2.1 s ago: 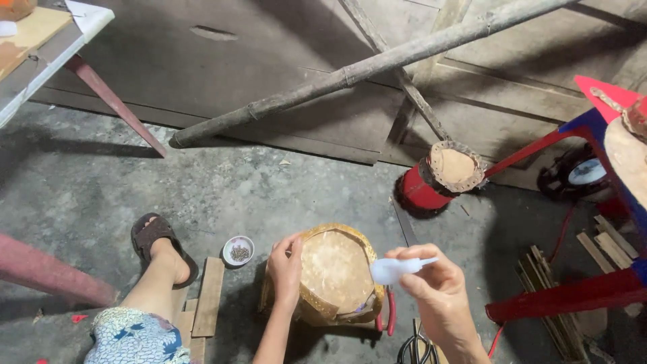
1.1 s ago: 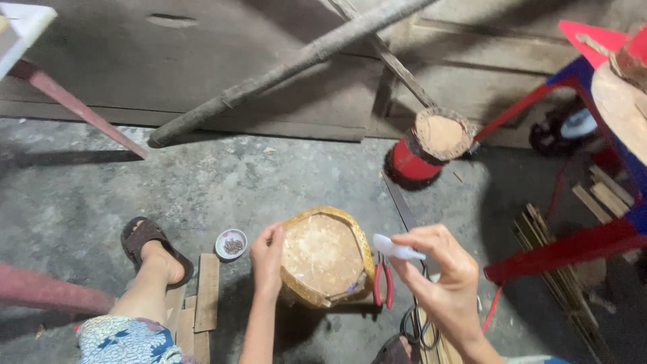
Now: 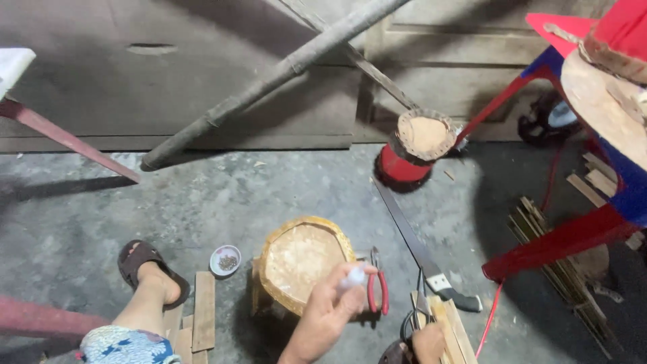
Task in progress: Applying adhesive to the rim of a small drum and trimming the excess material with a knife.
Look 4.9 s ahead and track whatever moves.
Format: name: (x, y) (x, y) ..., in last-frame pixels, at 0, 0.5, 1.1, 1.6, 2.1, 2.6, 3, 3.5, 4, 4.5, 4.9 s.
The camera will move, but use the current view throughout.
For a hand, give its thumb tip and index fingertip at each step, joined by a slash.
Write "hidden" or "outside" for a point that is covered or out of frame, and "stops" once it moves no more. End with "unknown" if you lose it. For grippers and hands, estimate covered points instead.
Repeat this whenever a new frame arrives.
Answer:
small white glue bottle: (354, 279) (347, 284) (361, 305) (355, 319) (361, 325) (366, 331) (379, 335) (362, 314) (350, 303) (369, 303) (374, 303)
black scissors: (420, 308) (432, 300) (415, 318) (415, 331) (415, 335) (422, 348) (466, 296) (421, 299) (418, 314) (380, 294) (380, 294)
left hand: (359, 293)/(371, 270) (359, 296)/(368, 280) (376, 313)/(381, 302) (378, 326)/(381, 320) (380, 334)/(389, 324) (387, 340)/(396, 331) (393, 352)/(399, 341) (378, 329)/(384, 315) (368, 314)/(377, 295) (372, 312)/(380, 292) (368, 310)/(376, 297)
right hand: (421, 327)/(431, 328) (419, 301)/(419, 291) (399, 354)/(412, 321) (401, 351)/(422, 331) (407, 351)/(423, 341) (435, 358)/(433, 354) (435, 317)/(436, 322) (410, 313)/(428, 321) (414, 317)/(434, 320) (387, 293)/(364, 283) (380, 308)/(367, 287)

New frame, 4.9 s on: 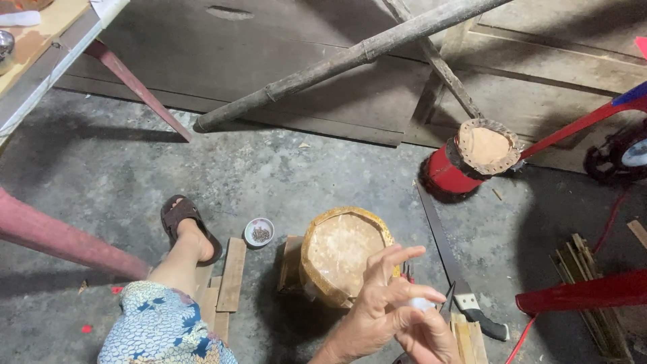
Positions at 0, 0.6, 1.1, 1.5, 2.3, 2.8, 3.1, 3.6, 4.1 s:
small white glue bottle: (419, 304) (444, 273) (435, 259) (374, 242) (347, 227) (344, 224) (338, 221) stops
left hand: (426, 311)/(436, 300) (377, 279)/(334, 259) (326, 234)/(327, 226) (313, 227)/(311, 222) stops
right hand: (416, 310)/(403, 285) (448, 281)/(438, 262) (441, 268)/(436, 249) (379, 249)/(381, 236) (354, 232)/(355, 222) (346, 225)/(350, 216) (341, 224)/(345, 214) (340, 225)/(338, 215) (337, 224)/(332, 217)

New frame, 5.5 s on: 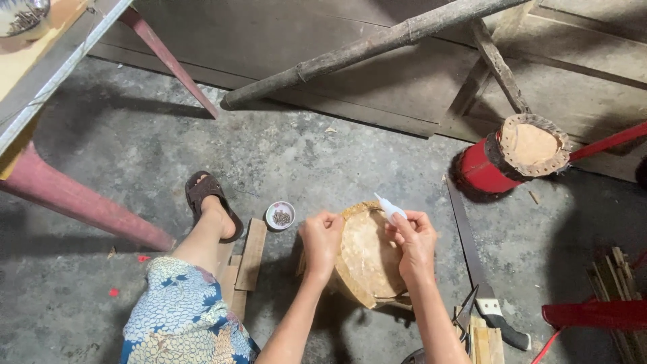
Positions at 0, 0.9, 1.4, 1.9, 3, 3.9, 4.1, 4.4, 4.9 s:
small white glue bottle: (390, 209) (399, 208) (460, 243) (461, 248) (319, 214) (280, 204) stops
red-handled pliers: (430, 281) (430, 281) (430, 281) (430, 281) (430, 281) (430, 281) (430, 281) (430, 281) (436, 268)
golden perforated strip: (372, 204) (379, 205) (393, 208) (396, 209) hidden (389, 204) (397, 206) stops
left hand: (338, 220)/(342, 220) (341, 223)/(339, 223) (343, 224)/(340, 222) (344, 223)/(342, 221) (258, 167)/(258, 163) (343, 218)/(342, 221) (343, 215)/(340, 214) stops
right hand: (395, 214)/(401, 214) (405, 214)/(411, 213) (461, 249)/(465, 239) (452, 247)/(457, 245) (316, 214)/(322, 213) (389, 184)/(380, 165) (505, 268)/(507, 260) (452, 308)/(453, 319) (423, 275)/(433, 274)

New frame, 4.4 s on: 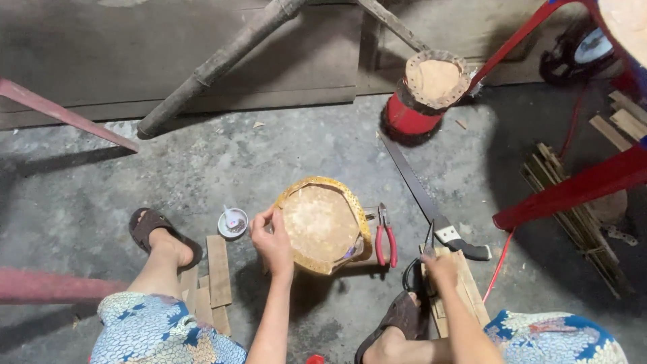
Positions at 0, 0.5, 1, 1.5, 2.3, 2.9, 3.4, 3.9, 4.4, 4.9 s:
red-handled pliers: (385, 237) (386, 231) (407, 208) (289, 220) (295, 217) (288, 224) (282, 226) (288, 215) stops
golden perforated strip: (332, 183) (332, 184) (321, 183) (315, 183) (310, 182) (319, 181) (313, 183) stops
right hand: (428, 254)/(433, 264) (387, 236)/(397, 232) (402, 210)/(416, 199) (324, 231)/(329, 214) (336, 229)/(336, 212) (319, 238)/(329, 223) (319, 242)/(328, 227) (325, 233)/(333, 220) stops

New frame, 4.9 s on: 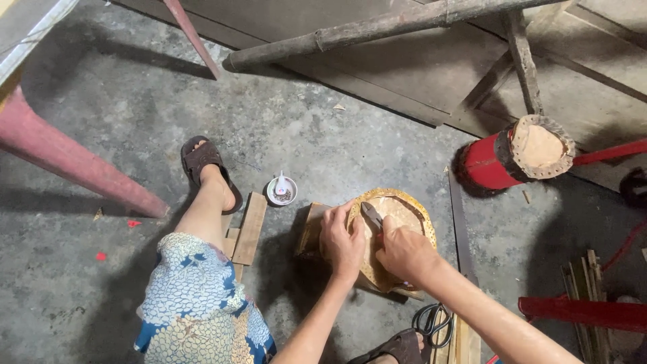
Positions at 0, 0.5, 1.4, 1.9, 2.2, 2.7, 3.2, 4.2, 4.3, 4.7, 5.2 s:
red-handled pliers: (375, 220) (400, 248) (399, 232) (382, 220) (384, 223) (407, 247) (394, 227) (508, 282) (490, 295) (451, 304) (448, 299)
golden perforated strip: (399, 193) (400, 193) (401, 196) (400, 194) (399, 194) (400, 196) (402, 195) (407, 202) (406, 200) (420, 200) (416, 197)
left hand: (358, 216)/(356, 201) (357, 218)/(354, 201) (350, 210)/(351, 199) (350, 210)/(353, 199) (349, 208)/(353, 199) (349, 207)/(350, 199) (345, 205)/(355, 198) (337, 207)/(348, 201) (335, 211)/(347, 204) (373, 257)/(375, 238) (375, 296)/(376, 271)
right hand: (381, 250)/(391, 238) (387, 252)/(398, 243) (380, 250)/(391, 240) (381, 249)/(390, 236) (378, 247)/(387, 238) (384, 252)/(394, 245) (377, 250)/(387, 243) (461, 252)/(468, 243) (458, 265)/(465, 270) (422, 298)/(434, 305) (423, 298)/(434, 302)

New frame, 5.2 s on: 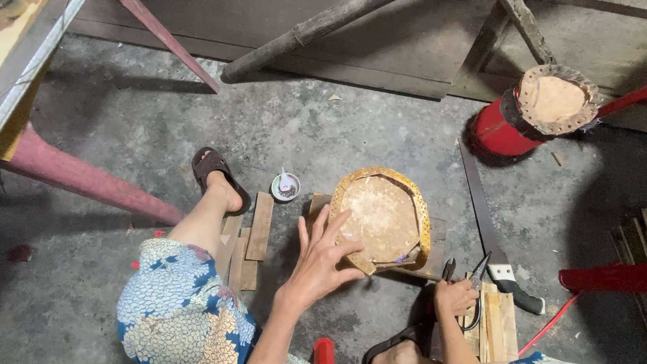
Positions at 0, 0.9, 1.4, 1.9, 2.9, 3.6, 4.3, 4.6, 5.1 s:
left hand: (361, 277)/(361, 253) (362, 271)/(357, 258) (363, 266)/(355, 251) (365, 274)/(351, 258) (360, 285)/(359, 259) (355, 266)/(352, 261) (349, 255)/(350, 255) stops
right hand: (445, 279)/(459, 283) (408, 279)/(404, 280) (383, 292)/(379, 289) (375, 276)/(371, 276) (379, 274)/(375, 279) (431, 255)/(431, 254) (405, 251)/(415, 230) stops

